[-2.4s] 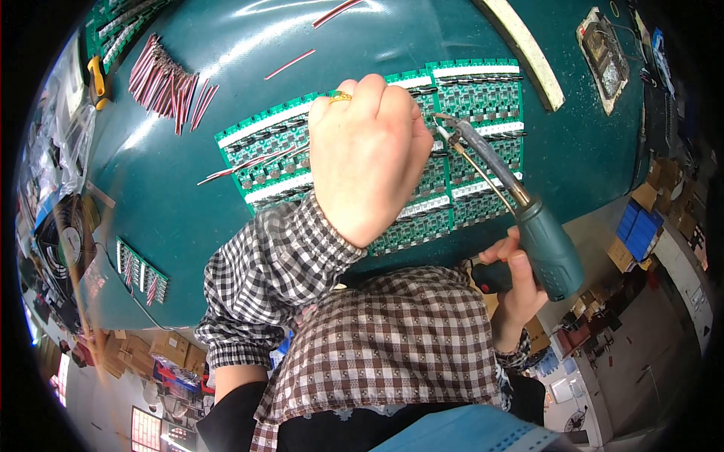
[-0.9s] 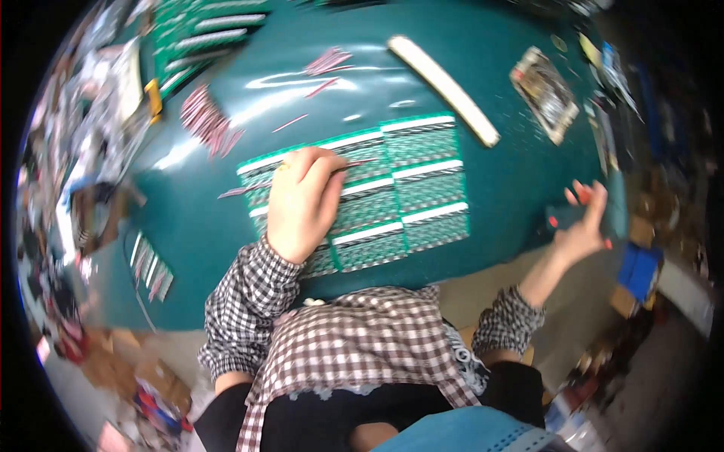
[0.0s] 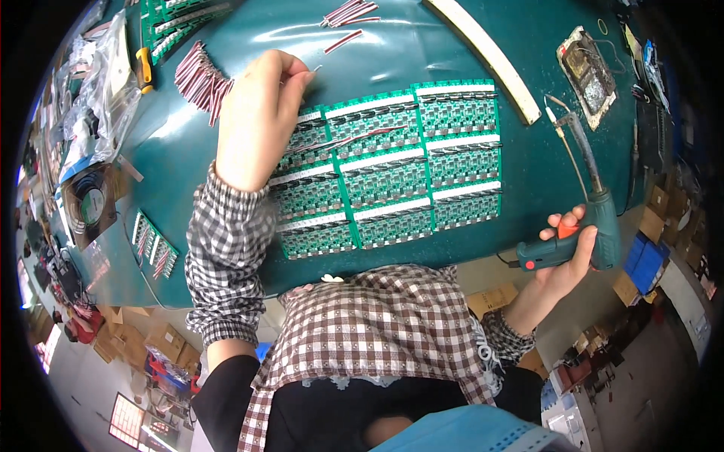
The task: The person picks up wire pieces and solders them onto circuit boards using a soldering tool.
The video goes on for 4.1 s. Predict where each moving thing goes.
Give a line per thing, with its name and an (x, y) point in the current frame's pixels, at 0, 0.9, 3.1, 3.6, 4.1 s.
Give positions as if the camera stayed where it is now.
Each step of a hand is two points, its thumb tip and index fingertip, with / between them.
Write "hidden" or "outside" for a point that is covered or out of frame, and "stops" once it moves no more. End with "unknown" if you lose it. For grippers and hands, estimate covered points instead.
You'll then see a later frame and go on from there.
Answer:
teal soldering gun: (600, 220) (590, 222) (546, 209) stops
left hand: (306, 80)/(296, 76) (398, 122)/(390, 119) (409, 122)/(404, 116) unknown
right hand: (592, 229)/(579, 209) (584, 234)/(566, 210) (527, 221)/(518, 206) stops

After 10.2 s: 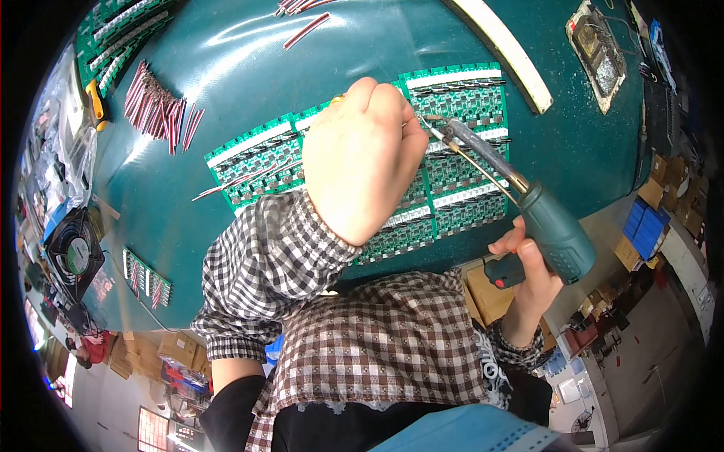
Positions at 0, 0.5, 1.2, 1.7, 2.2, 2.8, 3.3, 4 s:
teal soldering gun: (550, 224) (550, 224) (549, 224) (554, 227) (574, 215) (594, 203) (611, 198) (549, 205)
green circuit board panel: (463, 153) (463, 153) (463, 153) (463, 153) (463, 153) (467, 153) (577, 215) (658, 337)
thin red and white wire piece: hidden hidden hidden hidden (402, 125) (422, 173) (451, 261) (473, 391)
right hand: (523, 241)/(522, 214) (522, 241)/(521, 215) (521, 242)/(520, 216) (528, 245)/(524, 219) (561, 230)/(542, 204) (597, 215)/(569, 195) (611, 211)/(599, 185) (619, 188)/(614, 146)

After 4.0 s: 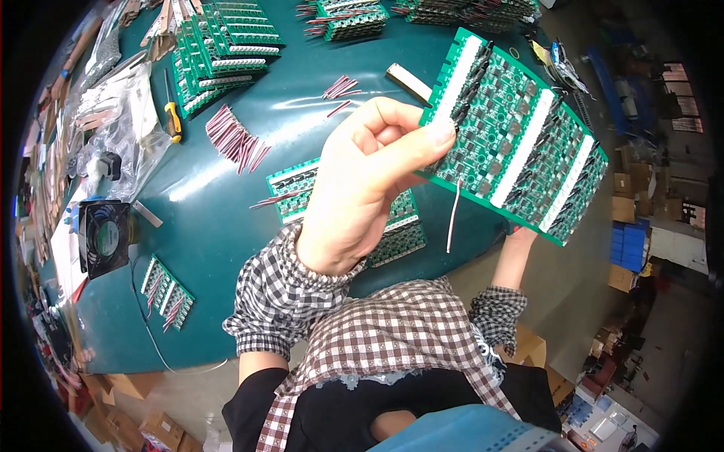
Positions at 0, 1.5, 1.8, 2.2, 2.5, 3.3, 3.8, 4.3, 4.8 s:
teal soldering gun: (512, 227) (545, 193) (549, 196) (519, 211) (515, 208) (506, 200) (519, 196) (508, 196) (518, 176)
green circuit board panel: (518, 138) (449, 177) (433, 181) (434, 188) (433, 183) (427, 183) (425, 192) stops
thin red and white wire piece: (454, 217) (411, 179) hidden hidden hidden hidden (425, 136) (414, 134) hidden
left hand: (443, 129)/(432, 123) (433, 146)/(425, 139) (414, 143)/(404, 129) (405, 150)/(405, 134) (407, 147)/(407, 133) (398, 144)/(399, 134) (418, 144)/(421, 141) (404, 136)/(410, 135) (331, 121)/(324, 118)
right hand: (560, 187)/(547, 160) (553, 200)/(536, 192) (554, 207)/(537, 197) (523, 222)/(499, 209) (518, 218)/(495, 205) (506, 207)/(485, 199) (520, 210)/(491, 201) (505, 207)/(480, 199) (521, 188)/(495, 184)

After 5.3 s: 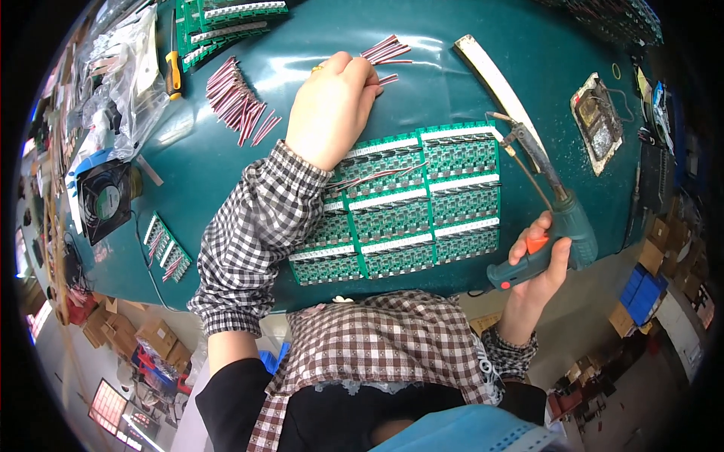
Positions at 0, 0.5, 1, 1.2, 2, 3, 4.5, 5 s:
teal soldering gun: (571, 226) (571, 227) (572, 229) (572, 228) (587, 166) (590, 170) (572, 318) (564, 315)
thin red and white wire piece: hidden hidden hidden hidden (488, 198) hidden (443, 173) (439, 169)
red, white and black wire piece: (382, 82) (388, 85) (390, 85) (388, 81) (502, 175) (504, 204) (485, 190) (483, 187)
left hand: (376, 88)/(367, 82) (382, 99)/(376, 89) (371, 87)/(368, 80) (372, 86)/(375, 74) (481, 185)/(481, 158) (494, 216)/(494, 204) (464, 170)/(459, 165) (463, 167)/(454, 160)
right hand: (570, 238)/(543, 219) (569, 239)/(543, 217) (569, 241)/(546, 219) (570, 241)/(545, 219) (511, 179)/(548, 139) (511, 182)/(549, 146) (539, 328)/(550, 278) (525, 321)/(538, 277)

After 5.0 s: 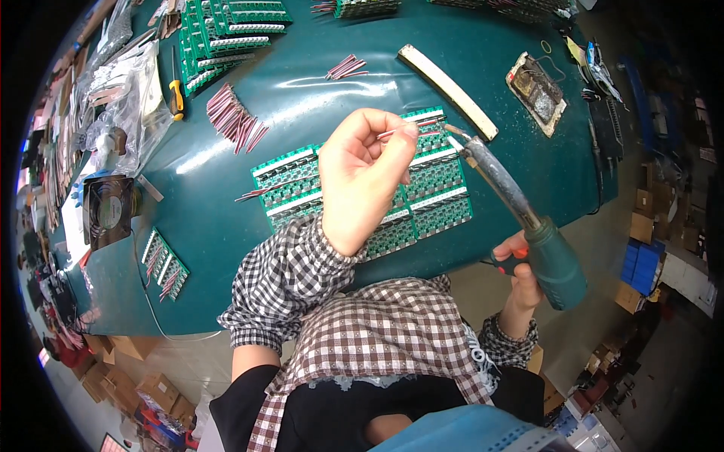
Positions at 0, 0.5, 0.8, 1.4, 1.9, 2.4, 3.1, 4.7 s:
teal soldering gun: (553, 258) (550, 251) (550, 250) (548, 218) (524, 162) (529, 159) (513, 164) (532, 206)
thin red and white wire piece: (394, 131) (394, 130) (394, 130) (331, 105) stops
red, white and black wire piece: (425, 128) (424, 128) (424, 129) (353, 96) (452, 167) (455, 170) (434, 170) hidden
left hand: (414, 131)/(407, 130) (413, 128)/(407, 131) (413, 128)/(407, 131) (352, 101)/(343, 99) (447, 170)/(440, 164) (429, 185)/(440, 173) (427, 180)/(422, 174) (393, 154)/(390, 151)
right hand: (515, 271)/(517, 233) (510, 266)/(515, 232) (509, 262)/(515, 230) (524, 230)/(522, 202) (453, 182)/(478, 151) (462, 173)/(489, 148) (453, 185)/(475, 156) (523, 219)/(504, 209)

